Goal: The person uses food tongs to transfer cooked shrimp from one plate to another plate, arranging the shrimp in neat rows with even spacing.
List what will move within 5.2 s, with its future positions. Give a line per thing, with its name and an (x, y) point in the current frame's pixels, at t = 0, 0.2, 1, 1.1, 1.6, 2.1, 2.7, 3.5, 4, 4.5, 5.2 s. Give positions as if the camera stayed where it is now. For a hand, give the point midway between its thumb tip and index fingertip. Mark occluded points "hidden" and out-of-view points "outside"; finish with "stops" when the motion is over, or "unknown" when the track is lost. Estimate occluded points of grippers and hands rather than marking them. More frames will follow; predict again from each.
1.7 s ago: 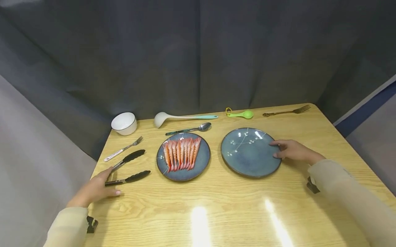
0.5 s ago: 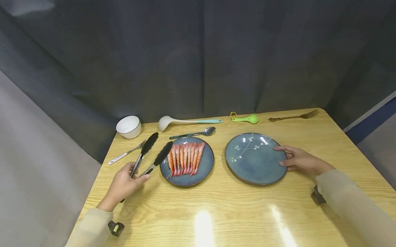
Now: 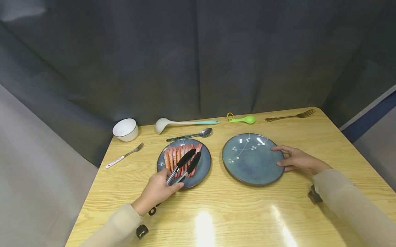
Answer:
black-tipped metal tongs: (178, 175) (179, 176) (183, 177) (184, 177) (205, 168) (217, 165) (217, 167) (202, 162) (176, 172) (176, 176) (177, 177)
cooked shrimp: (198, 152) (198, 152) (199, 159) (201, 159) (224, 149) (234, 149) (236, 151) stops
left hand: (184, 179) (186, 180) (190, 181) (191, 181) (210, 172) (222, 169) (224, 171) (207, 167) (181, 175) stops

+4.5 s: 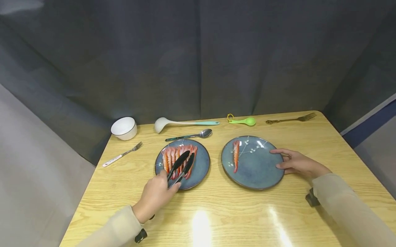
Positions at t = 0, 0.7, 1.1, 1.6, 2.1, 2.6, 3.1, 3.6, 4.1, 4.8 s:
black-tipped metal tongs: (174, 177) (175, 178) (175, 178) (175, 178) (177, 177) (175, 176) (201, 166) (227, 169) stops
cooked shrimp: (194, 154) (194, 154) (192, 158) (193, 158) (194, 159) (195, 162) (221, 153) (246, 157) (240, 157) (240, 156)
left hand: (180, 179) (180, 178) (181, 178) (182, 180) (184, 177) (182, 179) (205, 171) (234, 172) (231, 171) (231, 170)

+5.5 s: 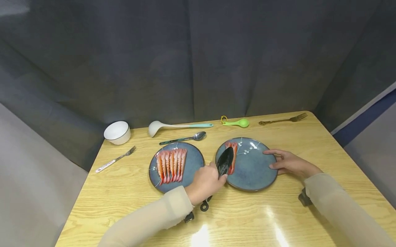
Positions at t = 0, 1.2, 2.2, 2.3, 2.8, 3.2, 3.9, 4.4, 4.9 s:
black-tipped metal tongs: (220, 172) (169, 180) (172, 181) (172, 181) (179, 177) (209, 170) (220, 167) stops
cooked shrimp: (183, 163) (183, 163) (184, 162) (184, 162) (197, 163) (228, 157) (240, 154) stops
left hand: (226, 172) (175, 180) (180, 179) (180, 180) (185, 180) (212, 174) (226, 171) (225, 168) (226, 166)

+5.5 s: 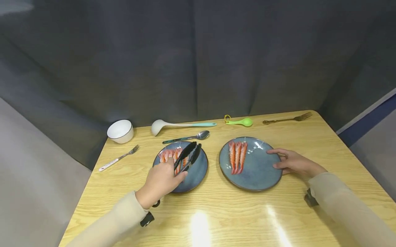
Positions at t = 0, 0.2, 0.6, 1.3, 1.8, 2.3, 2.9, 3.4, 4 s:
black-tipped metal tongs: (181, 165) (169, 174) (170, 184) (173, 179) (216, 172) (232, 174) (233, 175) (235, 170) (235, 168)
cooked shrimp: (186, 162) (186, 162) (186, 162) (195, 158) (234, 158) (252, 156) (256, 159) (258, 161) (260, 161)
left hand: (187, 168) (177, 174) (178, 185) (182, 182) (219, 177) (237, 178) (241, 178) (240, 174) (237, 171)

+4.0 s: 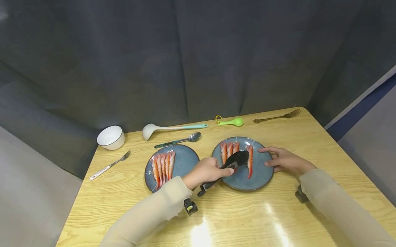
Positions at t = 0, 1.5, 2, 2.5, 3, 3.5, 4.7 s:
black-tipped metal tongs: (226, 169) (222, 172) (198, 168) (158, 180) (156, 182) (157, 182) (225, 169)
cooked shrimp: (251, 161) (241, 156) stops
cooked shrimp: (171, 165) (171, 165) (171, 165) (171, 165) (171, 165) (170, 168) (246, 158)
left hand: (229, 172) (228, 175) (204, 172) (167, 180) (164, 183) (165, 181) (229, 171)

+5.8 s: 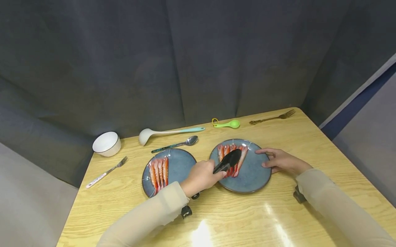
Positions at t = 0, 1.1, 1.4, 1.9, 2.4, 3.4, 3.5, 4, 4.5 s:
black-tipped metal tongs: (220, 169) (145, 185) (143, 191) (147, 187) (145, 185) (155, 202) (155, 202) (159, 196) (157, 194)
cooked shrimp: (165, 172) (165, 172) (165, 172) (165, 172) (168, 172) (170, 169) (171, 169) (169, 168) (170, 165)
left hand: (225, 172) (155, 186) (151, 194) (155, 189) (154, 186) (164, 200) (165, 201) (167, 200) (164, 196)

